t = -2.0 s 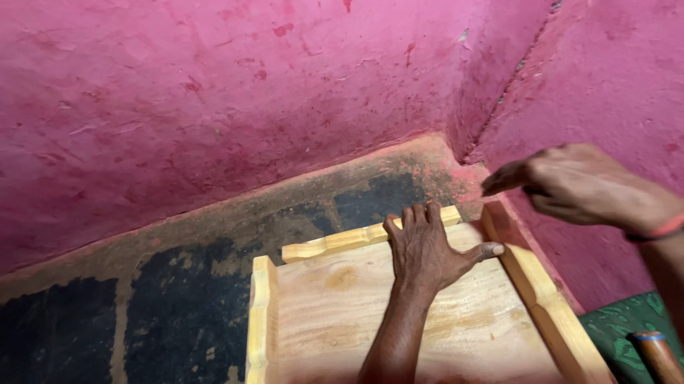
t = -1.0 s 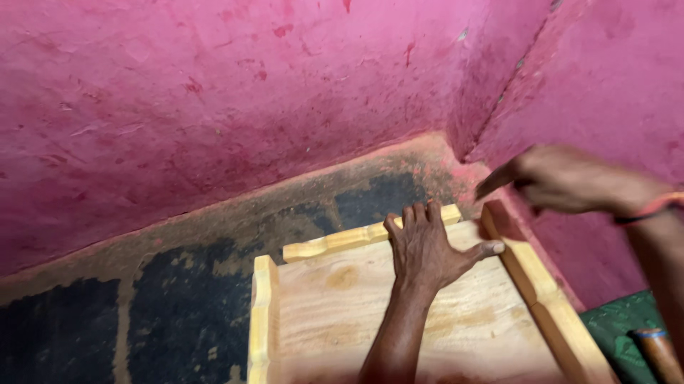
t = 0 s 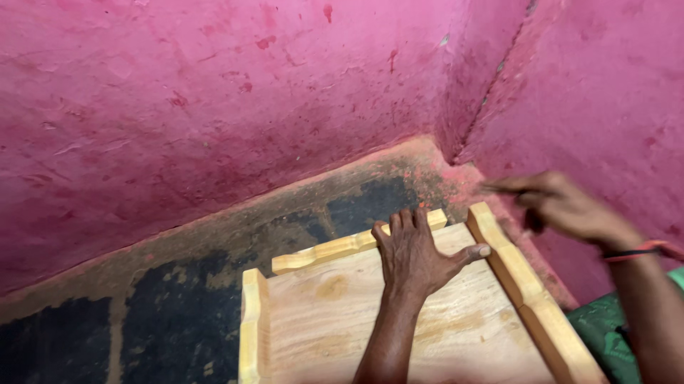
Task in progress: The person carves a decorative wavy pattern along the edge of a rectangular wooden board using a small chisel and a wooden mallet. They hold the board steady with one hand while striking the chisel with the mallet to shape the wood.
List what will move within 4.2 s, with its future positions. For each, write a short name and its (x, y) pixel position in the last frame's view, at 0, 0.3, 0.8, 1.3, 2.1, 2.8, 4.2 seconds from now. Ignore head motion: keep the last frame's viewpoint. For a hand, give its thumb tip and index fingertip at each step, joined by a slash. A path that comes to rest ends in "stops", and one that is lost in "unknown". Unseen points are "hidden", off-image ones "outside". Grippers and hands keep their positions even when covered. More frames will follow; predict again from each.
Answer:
wooden board with carved wavy rails: (401, 320) (397, 321) (398, 319) (397, 319) (403, 325) (405, 340) (385, 350)
folded strip of brown sandpaper: (500, 190) (477, 203) (513, 192) (481, 196) (550, 185) (509, 238) (522, 286)
left hand: (491, 254)/(422, 214) (490, 256)/(420, 220) (488, 252)/(421, 213) (489, 252)/(419, 214) (484, 249)/(420, 209) (480, 230)/(406, 203) (463, 185)/(436, 206)
right hand: (519, 205)/(484, 190) (514, 213)/(469, 197) (526, 203)/(484, 185) (518, 203)/(477, 190) (554, 212)/(538, 184) (514, 237)/(511, 234) (520, 278)/(525, 285)

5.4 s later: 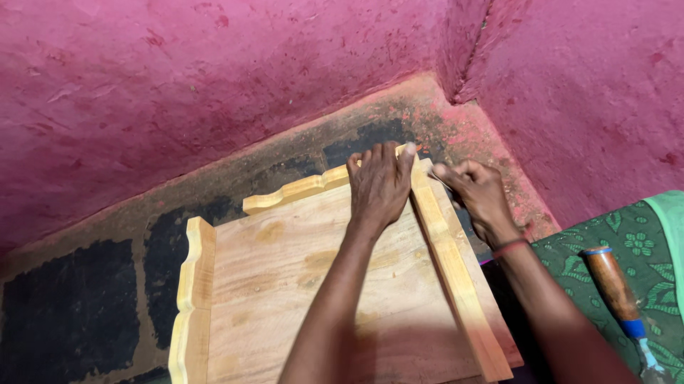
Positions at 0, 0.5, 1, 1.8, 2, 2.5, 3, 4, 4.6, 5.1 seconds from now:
folded strip of brown sandpaper: (440, 179) (432, 174) (472, 257) (482, 279) (433, 188) (489, 296) (419, 159) (421, 164) (477, 252) (425, 161)
left hand: (414, 148)/(399, 153) (411, 156)/(394, 147) (408, 156)/(391, 147) (401, 150)/(382, 143) (399, 150)/(381, 145) (403, 152)/(388, 146) (404, 151)/(385, 146) (406, 154)/(389, 150) (407, 154)/(392, 153) (404, 149)/(390, 152)
right hand: (443, 177)/(456, 192) (433, 171)/(445, 184) (467, 239)/(485, 255) (481, 263)/(500, 277) (433, 190)/(447, 205) (490, 280)/(509, 292) (417, 145)/(429, 163) (420, 159)/(432, 171) (473, 239)/(495, 253) (425, 154)/(431, 166)

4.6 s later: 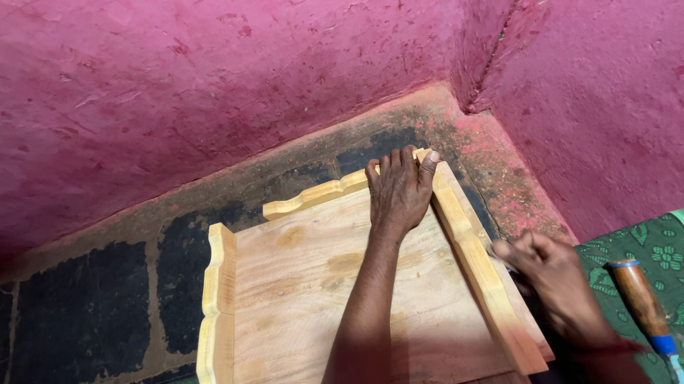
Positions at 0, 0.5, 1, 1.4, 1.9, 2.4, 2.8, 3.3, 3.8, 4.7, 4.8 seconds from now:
wooden board with carved wavy rails: (358, 288) (359, 284) (358, 279) (360, 279) (353, 275) (363, 281) (357, 287) stops
wide chisel with wooden handle and blue collar: (663, 345) (663, 345) (663, 345) (663, 345) (663, 345) (663, 345) (663, 345) (663, 345) (654, 316) (541, 203) (491, 218)
folded strip of brown sandpaper: (498, 255) (446, 164) (483, 212) (449, 166) (486, 228) (472, 199) (538, 323) (504, 215) (609, 303) stops
left hand: (434, 156)/(415, 154) (430, 151)/(413, 153) (435, 150)/(417, 154) (431, 150)/(415, 159) (435, 152)/(415, 157) (436, 152)/(414, 149) (434, 150)/(413, 147) (434, 151)/(411, 145) (431, 150)/(408, 140) (414, 154)/(451, 159) (413, 149)/(439, 152)
right hand: (496, 242)/(518, 257) (449, 156)/(453, 169) (480, 203)/(492, 223) (450, 164)/(455, 177) (488, 216)/(494, 232) (468, 191)/(473, 206) (534, 311)/(549, 330) (505, 214)/(520, 228) (624, 304)/(663, 308) (519, 226)/(540, 226) (507, 252)/(511, 254)

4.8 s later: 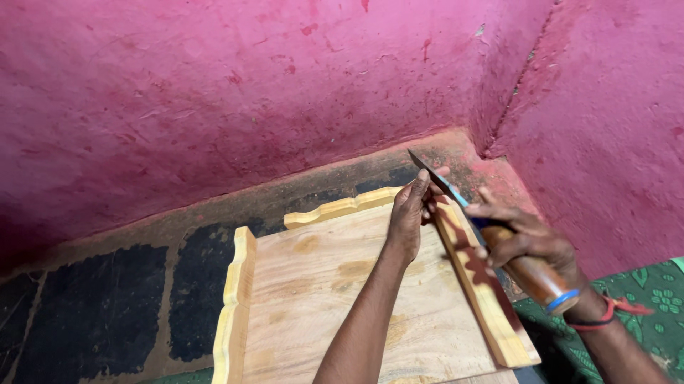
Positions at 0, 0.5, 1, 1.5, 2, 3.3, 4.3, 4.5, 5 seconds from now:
wide chisel with wooden handle and blue collar: (481, 221) (487, 238) (493, 230) (541, 295) (512, 294) (487, 240) (505, 283) (476, 229) (485, 246)
left hand: (425, 175)/(447, 181) (439, 177)/(445, 183) (444, 170)/(449, 177) (440, 178)/(427, 168) (427, 174)/(423, 180) (427, 175)/(423, 180) (426, 176)/(422, 190) stops
right hand: (498, 263)/(501, 264) (527, 226)/(504, 197) (498, 249)/(497, 209) (547, 300)/(536, 273) (530, 325)/(519, 296) (499, 265)/(491, 247) (520, 303)/(510, 275) (491, 252)/(483, 231) (493, 256)/(484, 232)

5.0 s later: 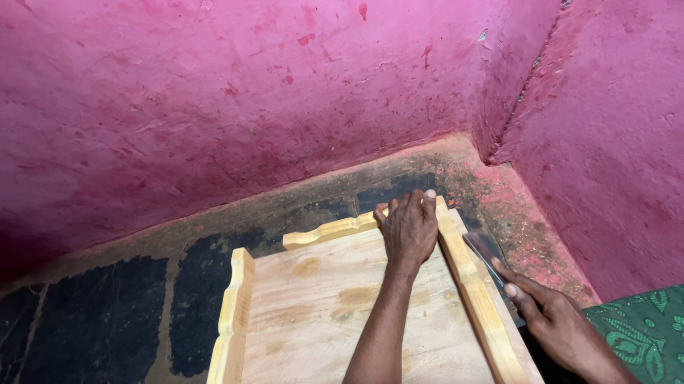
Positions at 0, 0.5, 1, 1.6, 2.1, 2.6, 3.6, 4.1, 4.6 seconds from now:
wide chisel with wooden handle and blue collar: (496, 271) (503, 278) (493, 266) (487, 247) (475, 225) (486, 252) (489, 232) (493, 236) (511, 231)
left hand: (431, 193)/(426, 204) (436, 192)/(429, 201) (436, 194)/(430, 204) (435, 191)/(429, 204) (437, 192)/(431, 201) (434, 192)/(427, 202) (436, 194)/(429, 203) (438, 189)/(436, 194) (452, 220)/(432, 218)
right hand: (504, 278)/(494, 250) (517, 291)/(503, 263) (506, 279)/(498, 258) (501, 265)/(490, 242) (496, 251)/(484, 232) (504, 267)/(492, 245) (482, 234)/(477, 220) (488, 247)/(479, 229) (506, 238)/(500, 221)

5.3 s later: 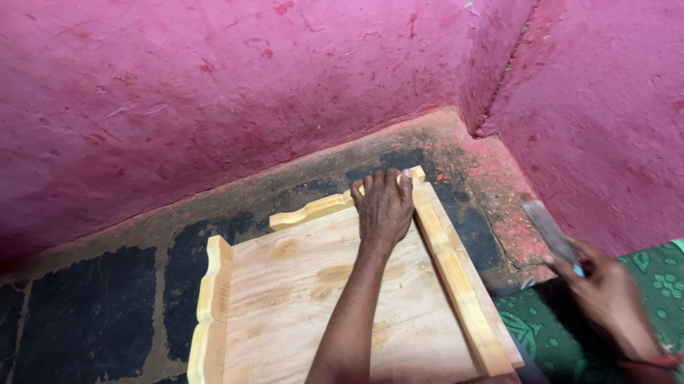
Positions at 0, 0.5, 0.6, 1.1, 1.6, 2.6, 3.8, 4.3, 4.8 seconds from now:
wide chisel with wooden handle and blue collar: (572, 261) (638, 318) stops
folded strip of brown sandpaper: (595, 333) (588, 329) (599, 326) (475, 259) (437, 202) (464, 262) (463, 240) (435, 191) (436, 188)
right hand: (544, 263)/(567, 242) (585, 341)/(607, 318) (584, 324)/(591, 323) (489, 264)/(482, 260) (445, 214)/(445, 212) (468, 258)/(468, 261) (461, 243)/(457, 244) (442, 203)/(440, 204) (441, 203)/(440, 203)

